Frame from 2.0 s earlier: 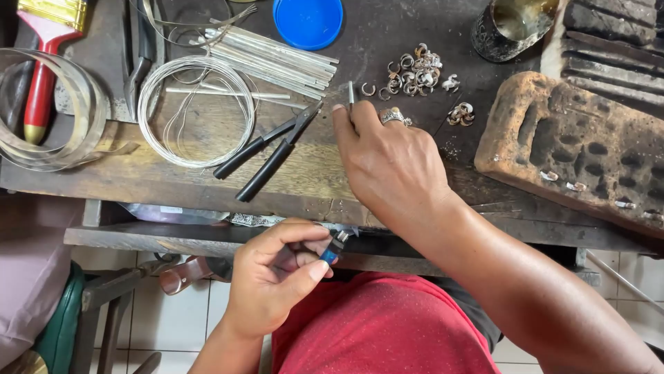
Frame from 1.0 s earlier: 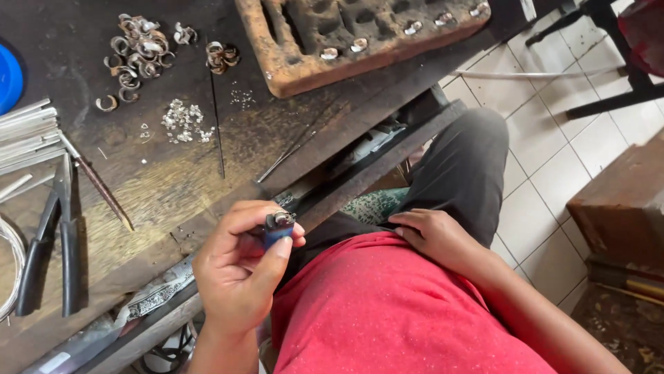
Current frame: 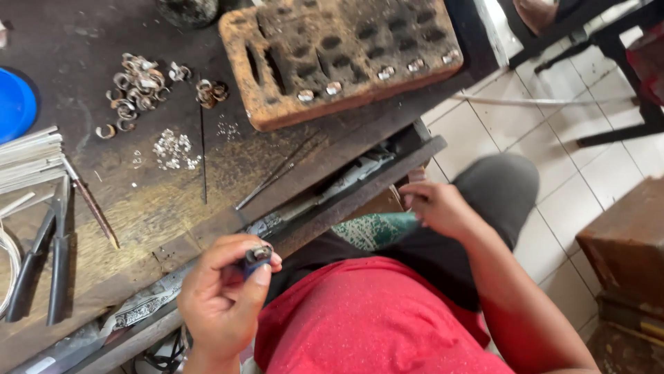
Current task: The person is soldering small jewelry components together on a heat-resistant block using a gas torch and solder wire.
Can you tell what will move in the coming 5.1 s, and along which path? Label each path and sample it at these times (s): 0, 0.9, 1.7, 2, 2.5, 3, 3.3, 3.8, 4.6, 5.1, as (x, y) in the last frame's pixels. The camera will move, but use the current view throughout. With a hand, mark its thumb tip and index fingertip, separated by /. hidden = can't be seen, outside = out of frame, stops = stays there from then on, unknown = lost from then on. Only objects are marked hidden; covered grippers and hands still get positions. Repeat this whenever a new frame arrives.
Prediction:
blue lighter: (255, 262) (258, 240) (257, 248) (257, 252) (353, 215) (411, 188) (401, 195) (357, 141) (373, 176) (154, 244)
gas torch with curved neck: hidden hidden (451, 119) (519, 121) (553, 132) (435, 108) (427, 113) (484, 135) (451, 145) (555, 103)
left hand: (264, 262)/(257, 252) (270, 242)/(250, 230) (269, 248)/(247, 235) (270, 249)/(247, 239) (368, 225)/(366, 200) (444, 198)/(451, 179) (440, 202)/(435, 190) (355, 140)/(365, 110) (347, 142)/(410, 161) (176, 237)/(160, 208)
right hand: (410, 200)/(400, 193) (410, 106)/(411, 105) (438, 139)/(442, 130) (437, 156)/(445, 144) (487, 193)/(489, 165) (452, 232)/(438, 205) (436, 234)/(431, 216) (439, 213)/(434, 190) (425, 225)/(424, 208) (498, 177)/(499, 133)

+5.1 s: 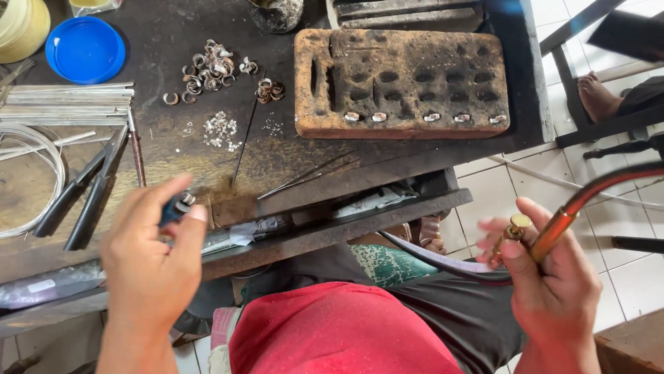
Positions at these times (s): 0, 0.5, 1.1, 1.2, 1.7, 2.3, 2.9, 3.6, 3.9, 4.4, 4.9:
blue lighter: (175, 209) (188, 178) (174, 177) stops
gas torch with curved neck: (586, 192) (582, 156) (562, 148) (558, 147) (550, 158) (547, 156) (544, 153) (548, 151) (563, 151) (571, 153) (561, 148)
thin metal soldering rod: (245, 139) (245, 139) (245, 139) (245, 139) (245, 139) (250, 143) (247, 135) (217, 130) (207, 128) (200, 123) (217, 88)
left hand: (196, 209)/(190, 179) (179, 206)/(175, 161) (267, 200)/(257, 182) (268, 199)/(261, 183) (261, 195)/(248, 194) (217, 188)/(214, 211) (219, 181)/(213, 195) (170, 189)/(176, 197) (155, 185)/(161, 186) (152, 154)/(161, 158) (202, 73)/(205, 76)
right hand: (511, 246)/(523, 205) (503, 212)/(508, 177) (509, 218)/(516, 203) (505, 220)/(513, 206) (506, 219)/(514, 206) (504, 217)/(510, 204) (500, 218)/(505, 206) (505, 219)/(510, 208) (515, 220)/(520, 204) (519, 225)/(534, 214) (522, 221)/(529, 220)

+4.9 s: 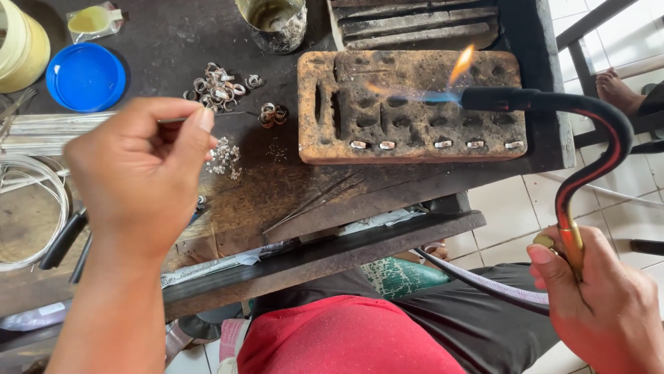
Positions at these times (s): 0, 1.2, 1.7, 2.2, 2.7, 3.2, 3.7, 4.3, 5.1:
gas torch with curved neck: (586, 175) (569, 195) (552, 214) (598, 210) (543, 218) (564, 220) (571, 223) (571, 224) (606, 225)
thin metal soldering rod: (218, 114) (301, 186) (304, 181) (302, 186) (316, 179) (356, 192) (361, 191) (357, 192) (356, 193)
left hand: (200, 110)/(202, 112) (275, 221)/(281, 206) (274, 218)/(280, 206) (277, 218)/(283, 206) (288, 213)/(295, 201) (331, 239)/(336, 222) (347, 235)/(349, 220) (341, 235)/(346, 220) (338, 236)/(342, 220)
right hand: (542, 252)/(548, 249) (545, 275)/(543, 252) (536, 284)/(542, 280) (551, 285)/(550, 280) (527, 288)/(539, 274) (533, 297)/(548, 303) (538, 293)/(552, 295) (538, 293)/(554, 282) (555, 293)/(560, 299)

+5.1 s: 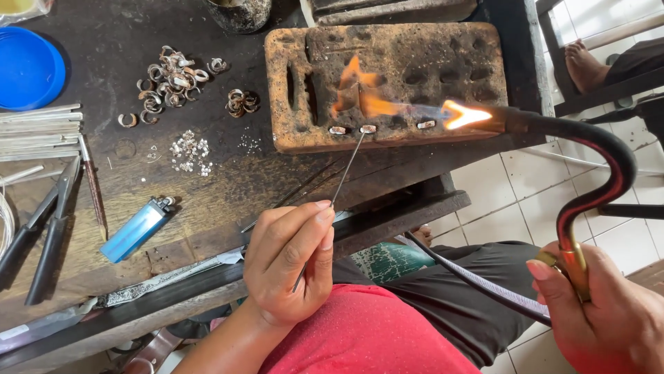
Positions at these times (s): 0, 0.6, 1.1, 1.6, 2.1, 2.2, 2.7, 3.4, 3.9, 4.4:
gas torch with curved neck: (591, 198) (545, 206) (551, 209) (545, 210) (563, 206) (556, 205) (545, 207) (544, 210) (615, 200) (554, 211)
right hand: (544, 269)/(549, 273) (523, 277)/(536, 269) (528, 278)/(544, 283) (522, 278)/(535, 271) (531, 274)/(542, 265) (524, 275)/(539, 272) (516, 278)/(534, 280) (521, 276)/(535, 277) (553, 265)/(557, 271) (527, 276)/(544, 267)

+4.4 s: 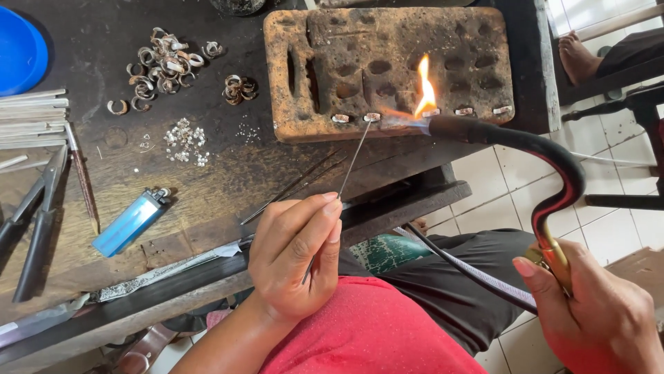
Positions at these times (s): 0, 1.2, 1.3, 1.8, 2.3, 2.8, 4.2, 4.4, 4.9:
gas torch with curved neck: (557, 202) (544, 199) (553, 195) (547, 198) (543, 201) (572, 198) (559, 175) (559, 176) (562, 180)
right hand: (529, 266)/(545, 257) (525, 268)/(537, 262) (527, 263)/(544, 253) (524, 267)/(540, 268) (521, 271)/(534, 265) (535, 262)/(543, 266) (543, 258)/(560, 257) (541, 258)/(548, 255) (538, 258)/(539, 245)

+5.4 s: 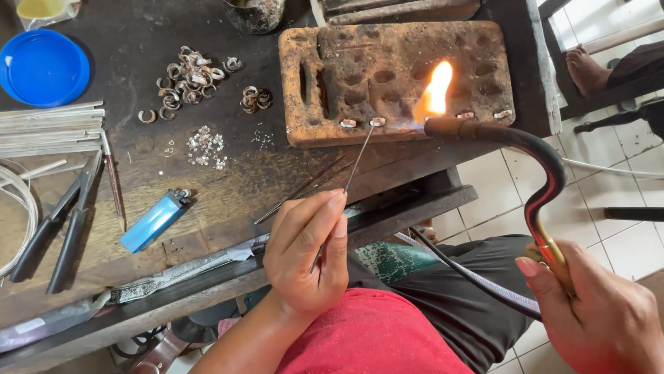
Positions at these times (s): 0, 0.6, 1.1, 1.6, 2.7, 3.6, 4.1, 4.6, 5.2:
gas torch with curved neck: (543, 194) (547, 201) (546, 201) (602, 192) (537, 201) (537, 199) (587, 193) (539, 201) (535, 202)
right hand: (533, 265)/(539, 262) (534, 264)/(541, 255) (532, 265)/(539, 256) (556, 253)/(554, 262) (527, 269)/(533, 257) (521, 267)/(527, 268) (539, 257)/(542, 250) (517, 266)/(520, 262) (511, 266)/(515, 260)

